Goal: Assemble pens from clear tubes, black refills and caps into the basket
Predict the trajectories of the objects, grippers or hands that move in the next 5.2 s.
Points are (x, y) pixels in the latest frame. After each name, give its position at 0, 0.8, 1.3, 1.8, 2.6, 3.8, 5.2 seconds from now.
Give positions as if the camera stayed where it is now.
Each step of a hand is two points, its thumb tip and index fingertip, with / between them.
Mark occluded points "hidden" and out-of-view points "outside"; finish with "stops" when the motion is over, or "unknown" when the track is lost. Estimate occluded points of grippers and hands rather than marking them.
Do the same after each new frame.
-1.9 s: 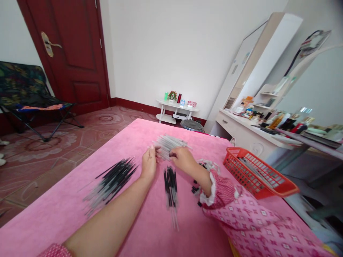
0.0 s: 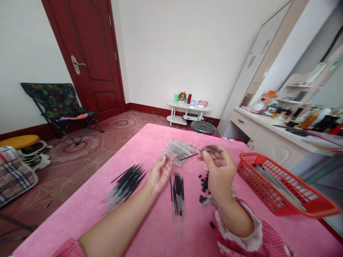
clear pen tube: (165, 159) (171, 159) (170, 160) (172, 162) (173, 163) (174, 164) (175, 166)
small black end cap: hidden hidden (199, 173) (190, 162) (188, 163) (188, 165) (172, 181)
left hand: (166, 158)/(166, 156) (168, 160)/(168, 158) (168, 161)/(168, 158) (172, 162)/(172, 161) (175, 163)/(175, 162) (176, 164)/(176, 162) (177, 164)/(181, 162)
right hand: (206, 152)/(208, 148) (200, 156)/(198, 157) (203, 176)/(199, 175) (191, 164)/(189, 161) (189, 165)/(188, 163) (189, 162)/(190, 172) (209, 169)/(208, 168)

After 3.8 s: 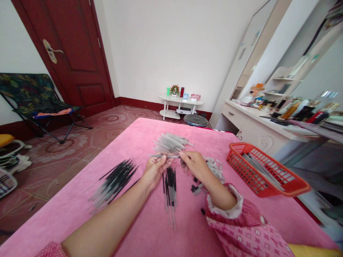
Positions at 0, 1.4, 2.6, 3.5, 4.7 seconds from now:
clear pen tube: (166, 156) (166, 158) (173, 160) stops
small black end cap: (180, 156) (163, 174) (164, 166) hidden hidden
clear pen cap: hidden hidden (191, 159) (187, 149) (187, 150)
left hand: (167, 157)/(167, 155) (168, 156)/(172, 154) (176, 163)/(179, 161) (173, 160)/(176, 167) (164, 154)/(173, 157)
right hand: (180, 154)/(181, 164) (201, 160)/(200, 159) (196, 164)/(190, 161) (187, 153)/(186, 151) (182, 152)/(183, 154)

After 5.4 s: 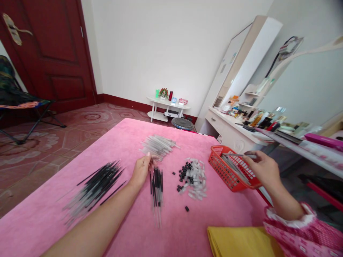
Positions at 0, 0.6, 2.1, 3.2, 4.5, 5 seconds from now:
clear pen tube: hidden (153, 154) (148, 156) (146, 155) stops
black pen refill: hidden hidden hidden (159, 187) (173, 148) (173, 148)
left hand: (150, 154)/(159, 159) (141, 151)/(151, 156) (150, 154)/(152, 155) (148, 153)/(150, 155) (145, 152)/(146, 152) (146, 153)/(147, 152)
right hand: (244, 157)/(246, 156) (162, 160)/(160, 159) (174, 172)/(174, 171) (161, 189)/(156, 193) (182, 148)/(183, 146) (183, 148)/(184, 147)

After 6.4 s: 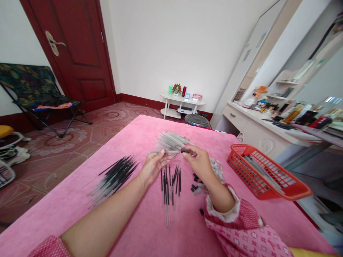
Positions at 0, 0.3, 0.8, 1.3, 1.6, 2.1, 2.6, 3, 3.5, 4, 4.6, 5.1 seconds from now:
clear pen tube: (164, 152) (165, 153) (167, 154) (167, 155) (167, 154) (167, 154) (167, 153) (166, 153) (163, 153) (164, 156) (165, 156) (173, 156)
small black end cap: (182, 151) (181, 152) (181, 155) (180, 155) (180, 155) (180, 156) (179, 155) (178, 157) (163, 167) (161, 168) (161, 168) hidden
clear pen cap: hidden hidden hidden hidden hidden hidden hidden hidden hidden hidden (202, 168) (195, 147)
left hand: (165, 151)/(167, 152) (166, 152)/(169, 152) (167, 154)/(169, 152) (168, 154)/(169, 153) (168, 154)/(169, 153) (167, 154)/(169, 153) (168, 154)/(169, 153) (166, 153)/(167, 151) (164, 151)/(167, 146) (165, 151)/(169, 148) (166, 152)/(170, 148) (175, 160)/(179, 156)
right hand: (184, 154)/(180, 150) (183, 155)/(180, 152) (182, 152)/(182, 160) (181, 155)/(182, 160) (181, 154)/(182, 163) (180, 156)/(181, 160) (180, 155)/(181, 162) (192, 168)/(192, 169) (198, 179)/(195, 175) (206, 164)/(205, 163) (204, 174)/(202, 170) (196, 145)/(196, 143)

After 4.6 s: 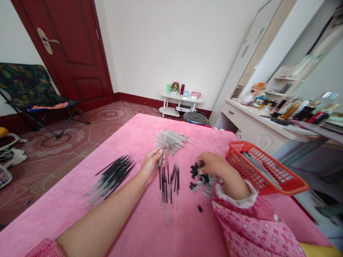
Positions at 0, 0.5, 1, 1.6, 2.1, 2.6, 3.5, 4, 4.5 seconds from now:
clear pen tube: (162, 155) (171, 154) (171, 156) (170, 156) (171, 158) (174, 159) (172, 161) (180, 159) (253, 156)
clear pen cap: (200, 166) (193, 144) (188, 145) (187, 147) (185, 152) (186, 153) (184, 157) (192, 164) hidden
left hand: (163, 150)/(167, 146) (173, 158)/(177, 154) (171, 156)/(176, 155) (171, 156)/(176, 157) (173, 160)/(176, 161) (171, 163)/(174, 159) (173, 161)/(169, 171) (161, 150)/(166, 149) (157, 147)/(163, 146)
right hand: (202, 172)/(201, 168) (193, 143)/(194, 141) (190, 145)/(190, 145) (188, 147)/(188, 147) (185, 152)/(186, 152) (184, 152)/(186, 153) (183, 156)/(184, 160) (194, 164)/(194, 166) (249, 154)/(250, 155)

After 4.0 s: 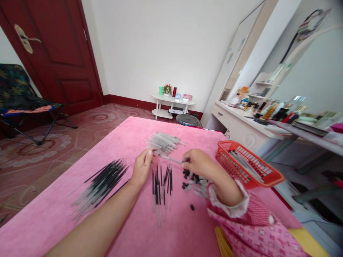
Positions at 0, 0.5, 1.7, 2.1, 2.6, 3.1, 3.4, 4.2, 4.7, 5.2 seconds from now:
clear pen tube: (171, 160) (238, 154) hidden hidden hidden hidden hidden hidden hidden hidden
clear pen tube: hidden hidden (150, 153) (143, 151) (144, 151) (143, 151) (144, 151) (143, 151) (148, 152) (150, 151)
black pen refill: hidden hidden hidden hidden hidden (160, 188) (156, 191) (178, 144) (175, 146) hidden
left hand: (153, 152)/(158, 152) (148, 150)/(155, 149) (152, 151)/(155, 153) (147, 149)/(150, 151) (147, 149)/(150, 151) (147, 149)/(150, 151) (147, 149)/(150, 151) (146, 149)/(145, 149) (150, 151)/(149, 150) (151, 152)/(150, 150)
right hand: (185, 165)/(185, 166) (233, 152)/(235, 153) (163, 164)/(162, 162) (158, 189)/(151, 192) (168, 182)/(162, 186) (162, 182)/(157, 183) (153, 186)/(152, 190) (182, 145)/(183, 143) (179, 146)/(180, 145) (179, 159)/(177, 159)

